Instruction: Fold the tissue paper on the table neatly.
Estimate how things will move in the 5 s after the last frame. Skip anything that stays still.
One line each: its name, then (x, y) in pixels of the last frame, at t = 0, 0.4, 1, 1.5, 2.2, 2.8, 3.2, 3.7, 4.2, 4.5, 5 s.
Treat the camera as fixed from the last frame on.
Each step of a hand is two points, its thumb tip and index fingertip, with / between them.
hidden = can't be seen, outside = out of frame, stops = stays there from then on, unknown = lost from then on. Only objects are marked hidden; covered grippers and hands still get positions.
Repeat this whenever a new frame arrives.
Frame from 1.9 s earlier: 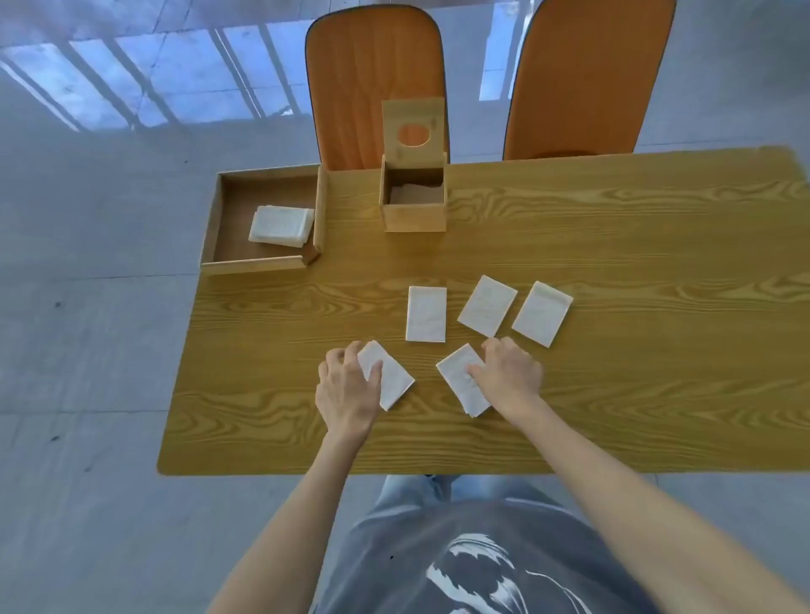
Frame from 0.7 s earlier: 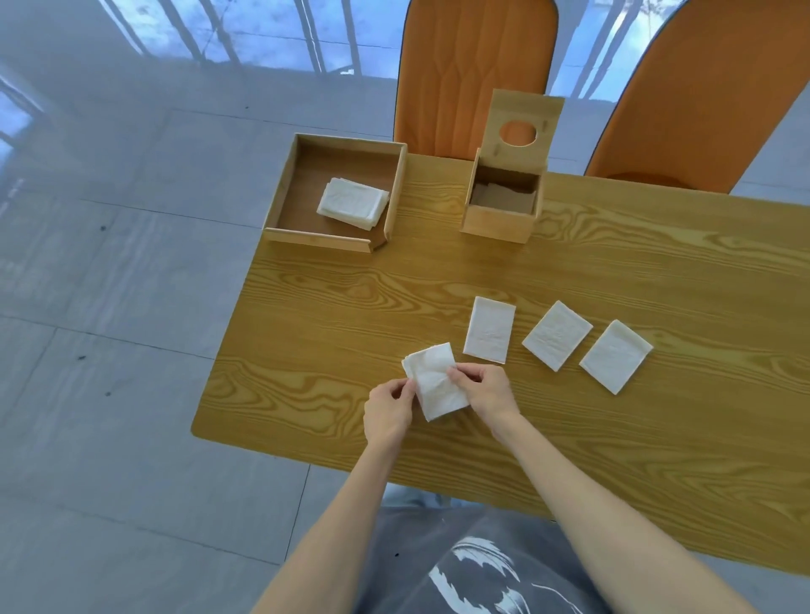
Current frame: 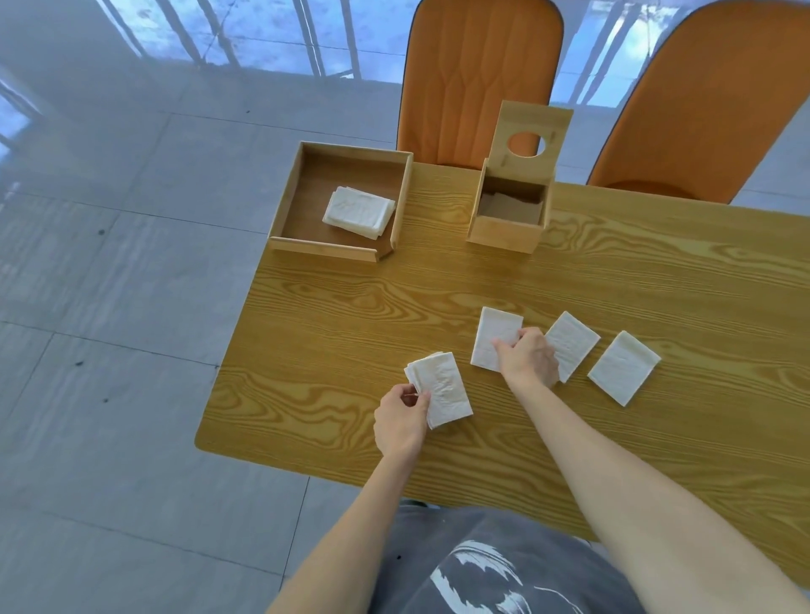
folded white tissue: (496, 338) (493, 339) (461, 356) (444, 381) (457, 385) (486, 370) (485, 370) (486, 369) hidden hidden hidden
folded white tissue: (570, 344) (570, 344) (570, 344) (570, 344) (570, 344) (565, 344) (556, 346) (548, 339) (490, 366) stops
left hand: (425, 388)/(417, 389) (421, 382)/(413, 385) (421, 382)/(413, 384) (420, 379)/(421, 389) (445, 384)/(434, 385) (471, 365)/(458, 364) (471, 365)/(457, 361) (471, 365)/(458, 362) (465, 365)/(455, 362) (463, 363)/(453, 362) (474, 365)/(454, 363)
right hand: (498, 338)/(525, 337) (498, 341)/(517, 340) (473, 354)/(472, 354) (456, 371)/(456, 374) (471, 378)/(477, 377) (563, 347)/(593, 352) (562, 352)/(584, 360) (562, 343)/(565, 345) (508, 367)/(509, 368) (498, 373)/(504, 372) (524, 364)/(532, 368)

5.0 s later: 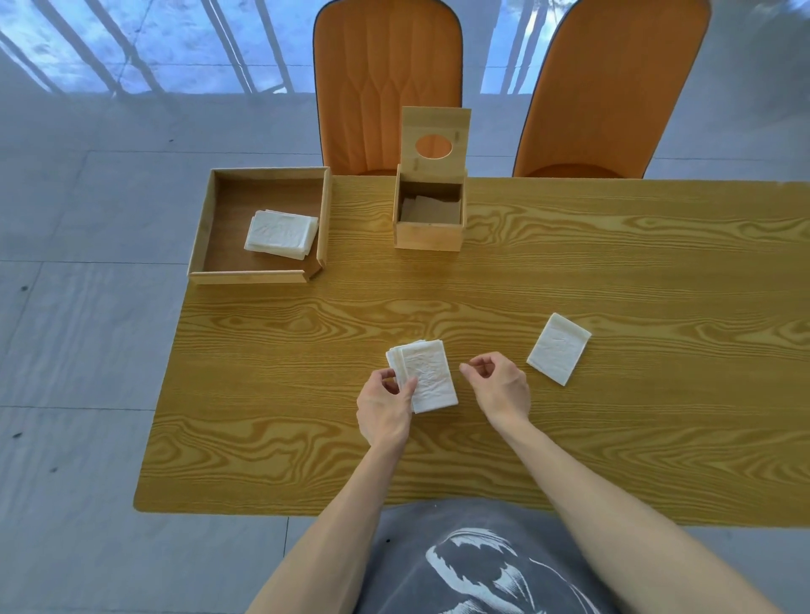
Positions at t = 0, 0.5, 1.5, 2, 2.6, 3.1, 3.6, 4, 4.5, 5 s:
folded white tissue: (429, 375) (449, 372) (451, 371) (444, 381) hidden hidden hidden hidden hidden hidden
folded white tissue: (559, 348) (560, 346) (537, 334) (468, 351) (444, 372) (432, 370) (433, 361) (439, 367) (439, 361) (442, 350)
left hand: (415, 372)/(397, 373) (434, 365)/(412, 366) (438, 367)/(418, 366) (436, 369)/(418, 366) (425, 363)/(416, 366) (431, 383)/(416, 375) (441, 375)/(421, 327) (432, 373)/(434, 367) (430, 380)/(432, 353) (428, 357)/(430, 342)
right hand: (465, 362)/(474, 365) (565, 352)/(582, 362) (550, 341)/(548, 342) (483, 360)/(479, 355) (459, 369)/(463, 368) (438, 373)/(452, 363) (450, 367)/(444, 353) (456, 373)/(456, 356) (457, 369)/(454, 354) (464, 356)/(458, 348)

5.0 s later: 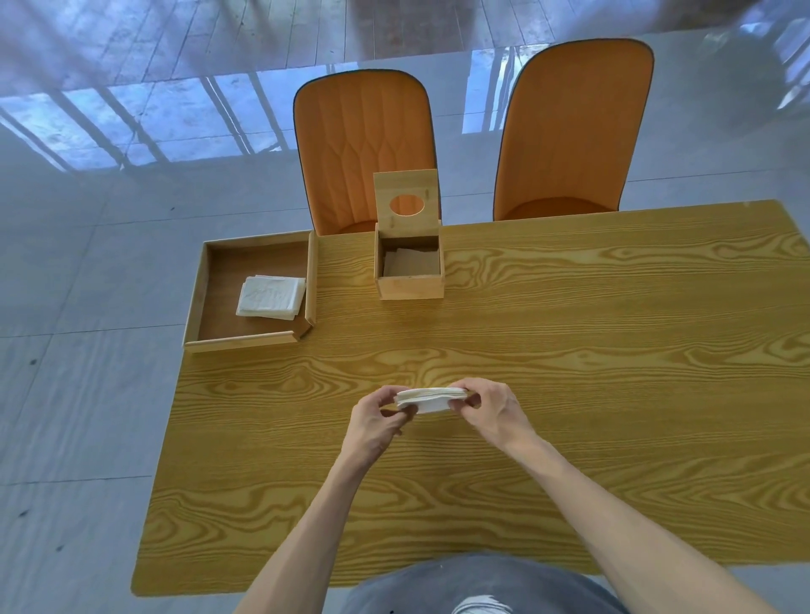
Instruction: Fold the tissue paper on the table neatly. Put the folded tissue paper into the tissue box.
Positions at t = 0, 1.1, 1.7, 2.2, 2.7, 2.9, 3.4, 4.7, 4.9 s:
folded white tissue: (430, 399) (409, 257) (405, 262) (405, 262) (405, 262) (405, 262) (405, 262) hidden hidden
stack of white tissues: (271, 296) (271, 296) (271, 296) (271, 296) (270, 293) (277, 298) (273, 300) (378, 250) (398, 246)
left hand: (416, 408)/(416, 393) (386, 242)/(389, 243) (389, 238)/(379, 237) (329, 247)/(322, 250) (243, 283)/(217, 282) (247, 285)/(222, 284) (255, 288)/(246, 295) (353, 241)/(362, 235) (376, 241)/(375, 234)
right hand: (452, 404)/(445, 395) (428, 245)/(431, 245) (431, 244)/(437, 238) (406, 234)/(413, 224) (268, 294)/(277, 285) (253, 300)/(274, 285) (253, 300)/(269, 287) (395, 241)/(395, 237) (422, 243)/(423, 230)

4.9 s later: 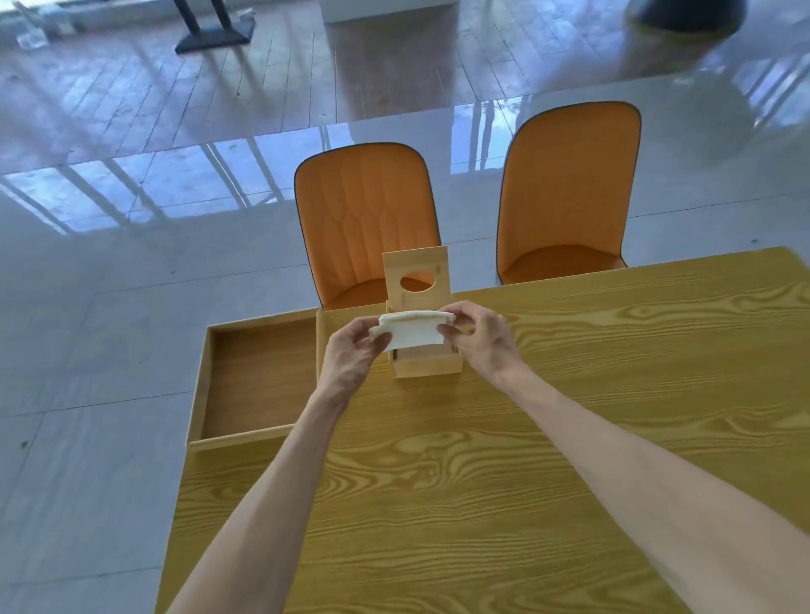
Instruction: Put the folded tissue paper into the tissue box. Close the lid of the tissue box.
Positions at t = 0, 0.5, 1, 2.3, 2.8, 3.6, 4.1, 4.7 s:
wooden tissue box lid with oval hole: (418, 280) (418, 280) (418, 280) (417, 279) (417, 280) (420, 297) (422, 318) (424, 328)
left hand: (393, 332)/(390, 323) (402, 317)/(405, 318) (399, 315)/(398, 334) (380, 247)/(377, 251) (380, 254)/(377, 254) (388, 299)/(377, 307) (397, 343)/(385, 330) (403, 364)/(387, 344)
right hand: (440, 329)/(440, 314) (451, 323)/(451, 312) (445, 315)/(451, 318) (453, 235)/(448, 261) (443, 246)/(443, 249) (454, 278)/(459, 286) (459, 327)/(469, 321) (461, 350)/(465, 332)

